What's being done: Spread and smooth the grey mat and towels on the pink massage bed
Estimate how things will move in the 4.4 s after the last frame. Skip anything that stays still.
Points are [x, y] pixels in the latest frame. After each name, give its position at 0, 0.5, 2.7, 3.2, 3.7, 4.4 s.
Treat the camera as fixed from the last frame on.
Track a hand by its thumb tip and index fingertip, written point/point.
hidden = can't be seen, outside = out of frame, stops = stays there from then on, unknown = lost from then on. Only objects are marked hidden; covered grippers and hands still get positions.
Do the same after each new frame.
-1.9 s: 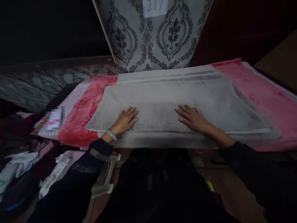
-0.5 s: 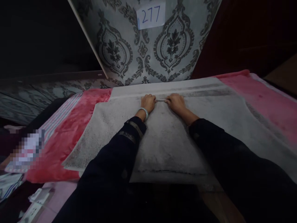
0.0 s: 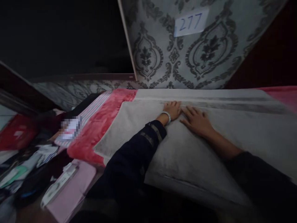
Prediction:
grey towel: [179, 136] [179, 136] [186, 148] [196, 163] [197, 148] [223, 158]
left hand: [180, 109]/[179, 104] [117, 131]/[116, 123] unknown
right hand: [181, 116]/[181, 109] [182, 125]/[181, 117] outside outside outside [256, 139]/[253, 122]

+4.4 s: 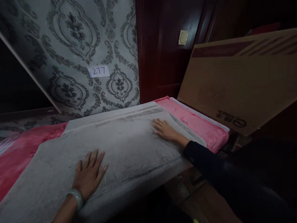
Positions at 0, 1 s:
right hand: [157, 131]/[154, 123] [170, 119]/[171, 116]

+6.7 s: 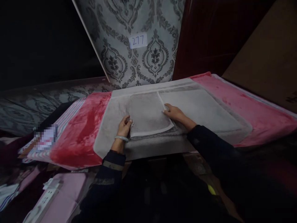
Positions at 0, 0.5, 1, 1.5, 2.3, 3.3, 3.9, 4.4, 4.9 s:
left hand: [131, 120]/[129, 115] [135, 120]/[133, 115] [137, 121]/[132, 113] [136, 123]/[135, 115] [137, 124]/[134, 114] [159, 103]/[161, 98] [156, 101]/[159, 96] [146, 103]/[148, 99] [159, 101]/[161, 96]
right hand: [163, 112]/[163, 105] [167, 114]/[164, 109] [166, 109]/[164, 103] [164, 102]/[161, 99] [168, 113]/[165, 107] [150, 127]/[144, 118] [150, 128]/[141, 119] [141, 137]/[132, 127] [153, 125]/[148, 116]

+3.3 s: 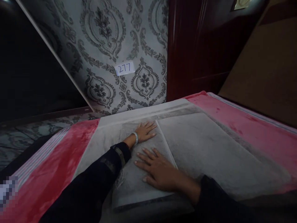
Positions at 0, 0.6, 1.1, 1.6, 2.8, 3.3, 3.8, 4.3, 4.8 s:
grey towel: [179, 152] [179, 152] [179, 152] [179, 152] [173, 141] [171, 145] [168, 151] [155, 154] [157, 152]
left hand: [156, 135]/[157, 127] [151, 132]/[155, 125] [139, 136]/[142, 129] [155, 132]/[157, 124] [154, 178]/[156, 159] [132, 163]/[137, 157] [127, 163]/[131, 153] [129, 164]/[132, 157] [144, 129]/[143, 126]
right hand: [142, 183]/[135, 163] [141, 198]/[128, 176] [129, 207]/[117, 183] [148, 178]/[141, 158] [243, 148]/[240, 143] unknown

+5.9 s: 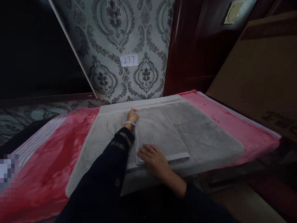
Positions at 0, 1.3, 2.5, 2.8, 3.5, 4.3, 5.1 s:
left hand: [136, 117]/[137, 111] [157, 116]/[159, 112] [160, 107]/[159, 111] [157, 109]/[159, 107] [150, 122]/[152, 115] [150, 141]/[151, 130] [149, 163]/[150, 150]
right hand: [143, 161]/[134, 155] [154, 142]/[147, 132] [153, 151]/[145, 138] [154, 151]/[146, 140] [143, 155]/[136, 143] [164, 161]/[158, 145] [174, 154]/[168, 142]

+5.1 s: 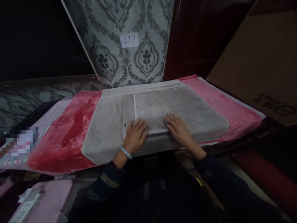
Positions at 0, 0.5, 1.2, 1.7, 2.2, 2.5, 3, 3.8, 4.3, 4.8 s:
grey towel: [148, 113] [148, 113] [148, 113] [147, 118] [147, 118] [148, 119] [148, 116] [145, 115] stops
left hand: [146, 133]/[147, 124] [145, 138]/[148, 128] [148, 138]/[148, 127] [150, 137]/[147, 128] [150, 138]/[147, 128] [149, 136]/[147, 129] [149, 138]/[147, 128] [147, 137]/[146, 128] [147, 136]/[146, 128] [145, 136]/[146, 127]
right hand: [167, 127]/[163, 118] [169, 127]/[165, 121] [134, 107]/[131, 101] [135, 98]/[134, 98] [134, 99]/[134, 99] [133, 99]/[133, 99] [134, 99]/[134, 99] [134, 109]/[132, 102] [129, 103]/[128, 98] [143, 108]/[141, 101]

